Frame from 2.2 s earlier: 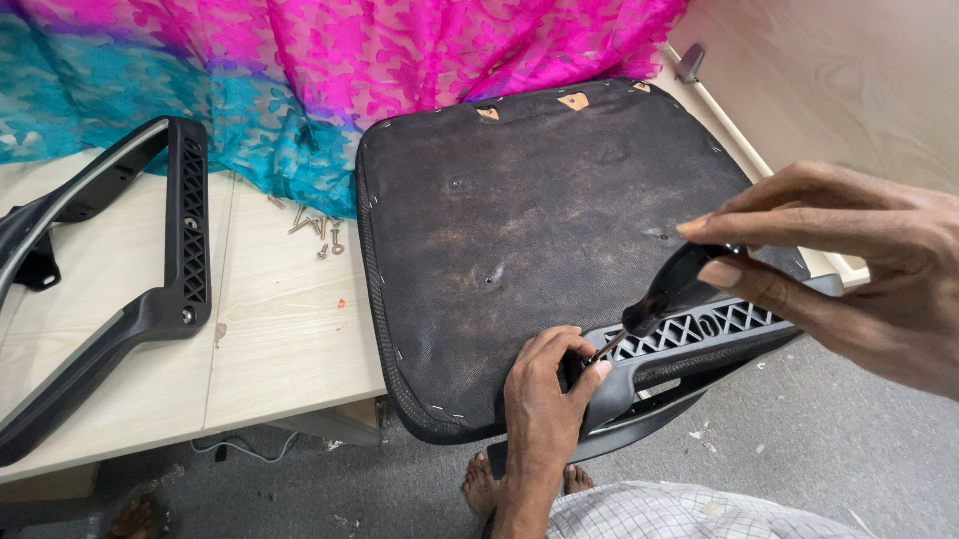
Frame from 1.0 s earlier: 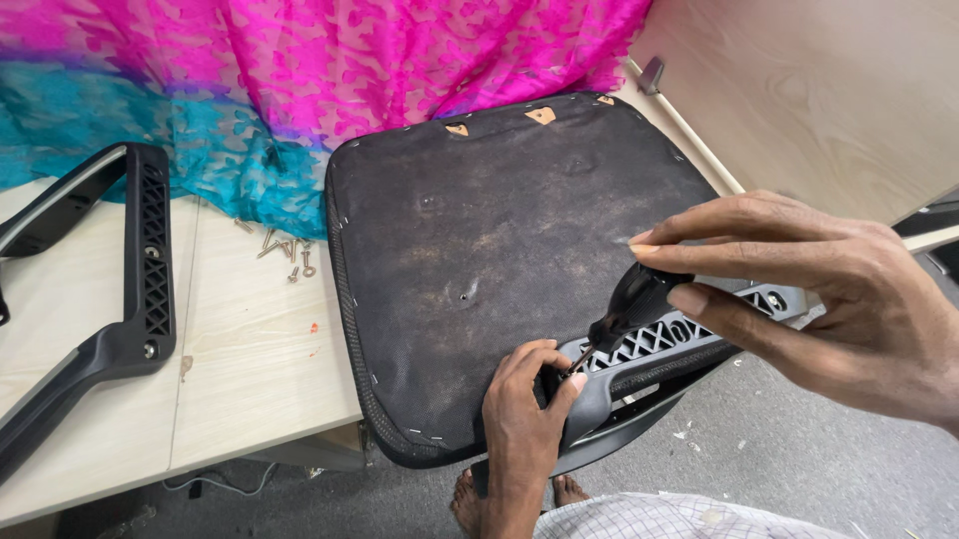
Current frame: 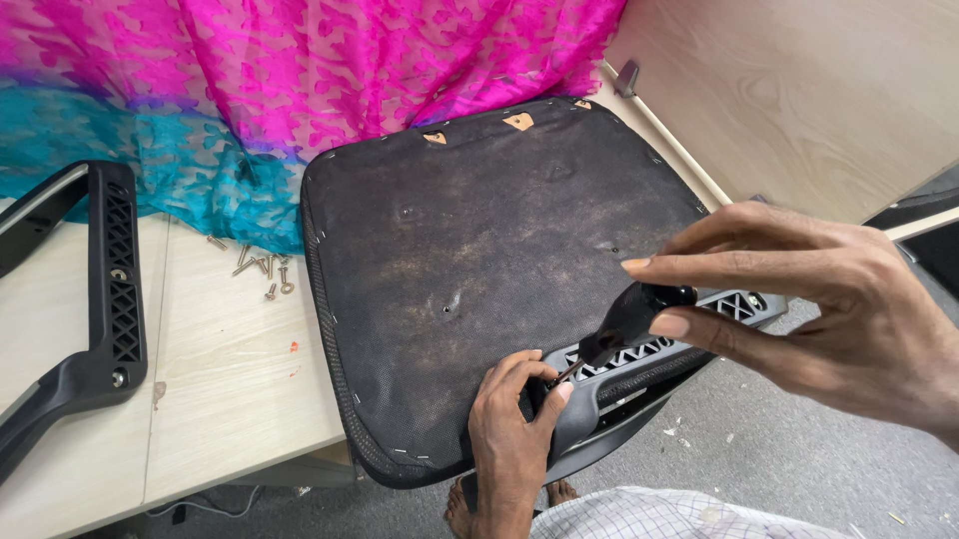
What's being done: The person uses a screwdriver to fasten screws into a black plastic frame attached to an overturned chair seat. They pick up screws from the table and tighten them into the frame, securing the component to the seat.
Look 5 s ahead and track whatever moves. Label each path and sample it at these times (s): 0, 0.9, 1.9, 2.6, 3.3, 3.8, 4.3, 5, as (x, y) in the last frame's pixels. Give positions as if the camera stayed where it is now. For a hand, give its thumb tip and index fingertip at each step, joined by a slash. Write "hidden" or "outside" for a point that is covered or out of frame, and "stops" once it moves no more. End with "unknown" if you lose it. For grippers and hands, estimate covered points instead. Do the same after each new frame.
left hand: (570, 389)/(555, 377) (581, 380)/(558, 362) (574, 379)/(553, 357) (569, 377)/(552, 370) (568, 378)/(551, 372) (569, 378)/(551, 368) (568, 379)/(552, 372) (562, 376)/(545, 358)
right hand: (680, 330)/(642, 279) (661, 341)/(626, 294) (671, 350)/(636, 311) (665, 361)/(629, 309) (681, 351)/(642, 298) (675, 348)/(644, 294) (668, 341)/(643, 287) (671, 342)/(638, 286)

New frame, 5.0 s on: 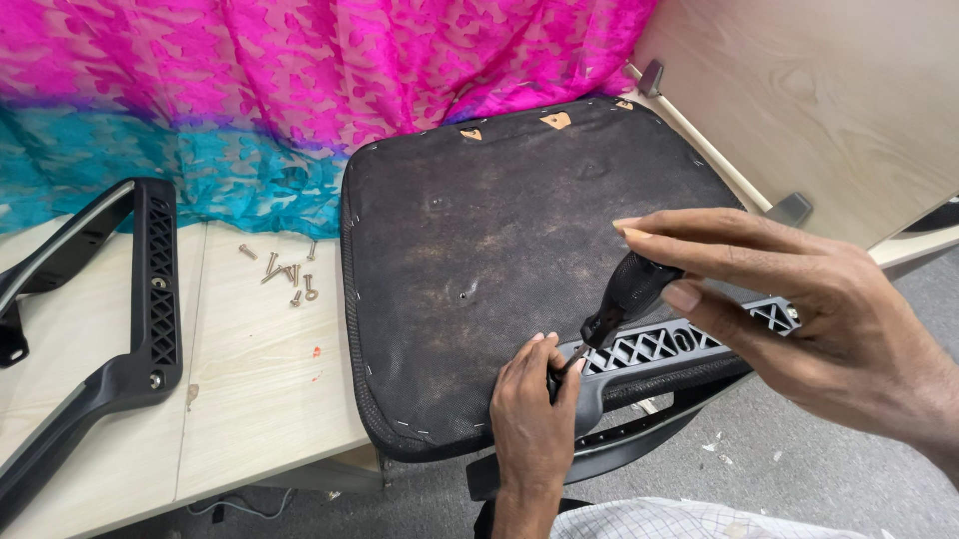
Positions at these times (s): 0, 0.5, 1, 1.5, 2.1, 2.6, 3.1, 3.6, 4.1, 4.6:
black-handled screwdriver: (620, 302) (620, 308) (620, 308) (626, 318) (624, 313) (629, 318) (636, 312) (635, 318) (637, 331) (630, 326)
right hand: (680, 314)/(642, 255) (677, 326)/(638, 259) (659, 325)/(638, 258) (675, 337)/(649, 273) (684, 327)/(651, 276) (673, 337)/(642, 281) (698, 332)/(665, 273) (699, 346)/(661, 280) (690, 358)/(655, 298) (671, 351)/(643, 287)

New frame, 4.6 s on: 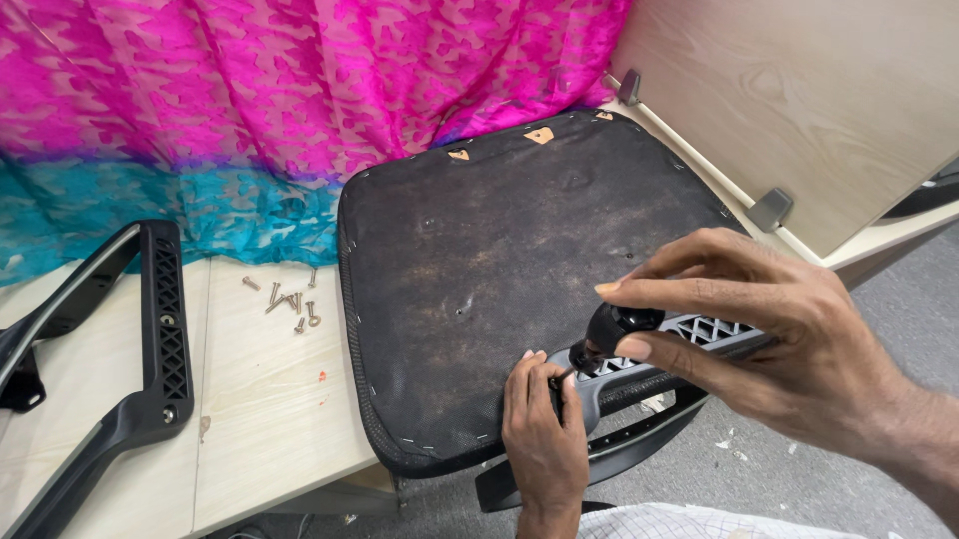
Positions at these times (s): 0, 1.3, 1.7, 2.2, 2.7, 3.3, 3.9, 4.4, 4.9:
right hand: (645, 354)/(613, 296) (635, 348)/(612, 288) (634, 358)/(609, 297) (640, 371)/(618, 307) (638, 369)/(618, 308) (650, 366)/(620, 307) (647, 359)/(627, 302) (636, 369)/(617, 311) (653, 369)/(632, 307)

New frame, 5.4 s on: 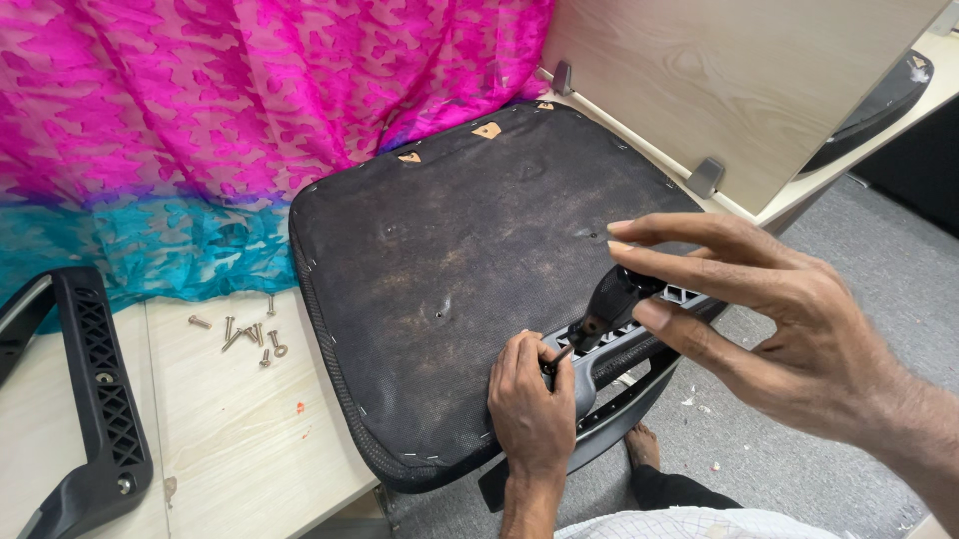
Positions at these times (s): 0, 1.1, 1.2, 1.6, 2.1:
right hand: (656, 334)/(628, 277) (655, 333)/(631, 274) (649, 330)/(623, 273) (641, 336)/(616, 273) (625, 336)/(600, 276)

